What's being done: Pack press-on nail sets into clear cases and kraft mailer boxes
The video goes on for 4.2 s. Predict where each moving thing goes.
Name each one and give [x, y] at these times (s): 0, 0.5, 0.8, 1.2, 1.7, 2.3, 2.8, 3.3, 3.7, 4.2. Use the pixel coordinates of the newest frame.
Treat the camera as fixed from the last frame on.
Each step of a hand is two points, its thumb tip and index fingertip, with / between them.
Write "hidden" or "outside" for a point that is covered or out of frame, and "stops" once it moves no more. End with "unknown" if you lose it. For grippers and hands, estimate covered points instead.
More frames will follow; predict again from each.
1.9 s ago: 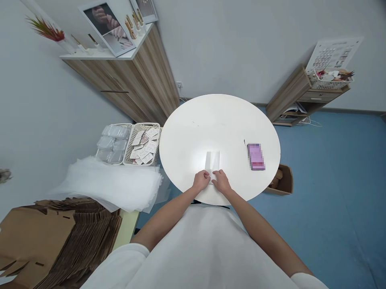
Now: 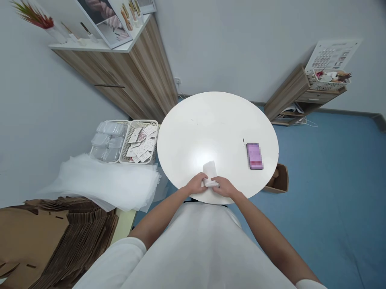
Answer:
clear nail case in white foam wrap: [210, 175] [209, 171] [208, 170] [209, 170] [210, 172] [181, 157] [170, 145] stops
left hand: [208, 189]/[209, 181] [205, 175]/[204, 173] [204, 174]/[201, 170] [204, 174]/[202, 169] [205, 180]/[202, 173] [177, 165]/[176, 159] [169, 156]/[166, 149] [168, 160]/[165, 153] [168, 181]/[169, 175] [92, 243]/[90, 234]
right hand: [214, 189]/[211, 183] [213, 174]/[213, 172] [213, 173]/[215, 167] [215, 176]/[217, 168] [217, 178]/[217, 169] [184, 163]/[187, 156] [172, 151]/[176, 144] [175, 158]/[180, 150] [176, 178]/[174, 170] [118, 214]/[111, 208]

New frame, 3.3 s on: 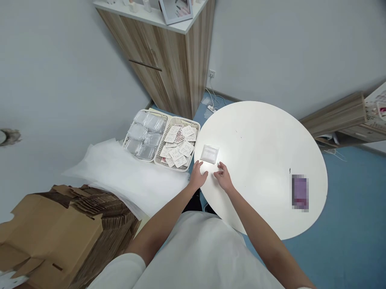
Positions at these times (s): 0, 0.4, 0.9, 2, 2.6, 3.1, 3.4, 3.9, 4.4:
kraft cardboard mailer box: [51, 239] [51, 239] [51, 239] [55, 236] [50, 240] [113, 210] [193, 197] [256, 201] [253, 192]
left hand: [206, 172]/[203, 163] [210, 201]/[208, 192] [132, 263]/[128, 248] outside/[44, 280] outside [77, 250]/[53, 240] [160, 219]/[157, 205] [234, 197]/[231, 185] [236, 188]/[231, 177]
right hand: [216, 173]/[220, 163] [217, 198]/[213, 187] [157, 230]/[150, 219] [87, 214]/[95, 207] [61, 237]/[73, 221] [150, 212]/[157, 205] [241, 211]/[239, 204] [290, 218]/[285, 217] [274, 214]/[272, 212]

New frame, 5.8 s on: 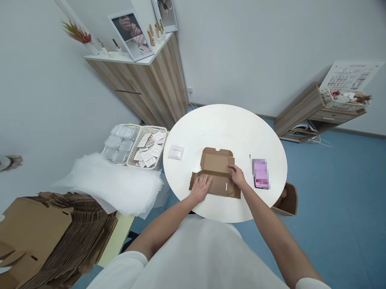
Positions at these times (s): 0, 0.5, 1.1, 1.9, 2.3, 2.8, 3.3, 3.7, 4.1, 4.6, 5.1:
kraft cardboard mailer box: [216, 177] [215, 177] [210, 176] [208, 175] [207, 176] [207, 177] [206, 176] [207, 176] [209, 176] [211, 176] [216, 176]
left hand: [205, 192]/[212, 177] [205, 193]/[212, 173] [201, 195]/[197, 173] [194, 184]/[193, 179] [194, 182]/[192, 179] [192, 184]/[191, 182] [200, 193]/[195, 173] [200, 198]/[198, 172] [202, 199]/[199, 172] [206, 199]/[201, 173] [201, 189]/[202, 184]
right hand: [232, 170]/[228, 166] [227, 177]/[230, 168] [217, 192]/[215, 174] [213, 193]/[211, 173] [211, 198]/[210, 175] [209, 202]/[210, 176] [210, 200]/[211, 174] [212, 194]/[216, 174] [228, 188]/[226, 184] [223, 186]/[225, 185] [227, 190]/[229, 191]

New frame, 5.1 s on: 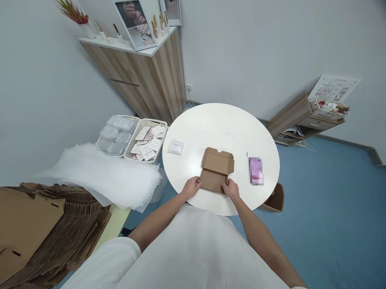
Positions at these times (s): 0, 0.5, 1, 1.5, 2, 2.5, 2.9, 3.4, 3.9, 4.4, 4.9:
clear nail case in white foam wrap: [176, 148] [176, 148] [176, 148] [176, 148] [176, 148] [179, 157] [204, 167] [220, 176] [219, 172] stops
kraft cardboard mailer box: [215, 172] [217, 172] [221, 169] [221, 166] stops
left hand: [201, 184]/[201, 180] [200, 184]/[200, 178] [208, 182]/[203, 174] [181, 169]/[174, 162] [174, 150]/[169, 146] [174, 160]/[175, 155] [196, 169]/[196, 163] [212, 178]/[214, 174] [212, 178]/[214, 170] [208, 169]/[207, 169] [205, 148]/[210, 155]
right hand: [225, 186]/[227, 186] [228, 186]/[227, 184] [233, 183]/[232, 179] [210, 179]/[210, 173] [182, 153]/[187, 150] [184, 158]/[186, 158] [208, 172]/[210, 171] [226, 182]/[225, 182] [226, 177]/[223, 177] [234, 175]/[234, 173] [246, 160]/[234, 159]

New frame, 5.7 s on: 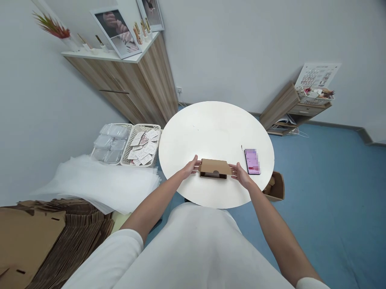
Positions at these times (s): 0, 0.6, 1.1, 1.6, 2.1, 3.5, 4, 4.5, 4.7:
kraft cardboard mailer box: [214, 168] [213, 173] [211, 174] [213, 167] [213, 167] [212, 166] [212, 170] [216, 174] [218, 175]
left hand: [196, 157]/[203, 163] [201, 175]/[198, 173] [196, 180]/[201, 172] [198, 175]/[197, 162] [201, 170]/[201, 163] [200, 161]/[199, 158] [201, 171]/[201, 165] [210, 181]/[203, 172] [212, 184]/[204, 174]
right hand: [239, 163]/[228, 165] [226, 179]/[227, 178] [227, 186]/[223, 179] [229, 174]/[225, 169] [227, 170]/[223, 167] [227, 165]/[225, 163] [224, 173]/[224, 168] [227, 180]/[231, 173] [228, 184]/[231, 175]

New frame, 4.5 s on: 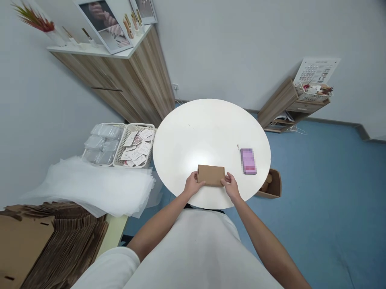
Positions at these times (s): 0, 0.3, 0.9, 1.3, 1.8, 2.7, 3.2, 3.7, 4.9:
kraft cardboard mailer box: [211, 175] [213, 175] [212, 175] [242, 178] [313, 187] hidden hidden hidden hidden
left hand: [205, 182]/[198, 173] [207, 184]/[199, 175] [203, 181]/[200, 174] [231, 184]/[227, 171] [302, 189]/[298, 175] [248, 187]/[243, 179] [172, 196]/[170, 188] [144, 188]/[141, 184] [128, 160]/[129, 158]

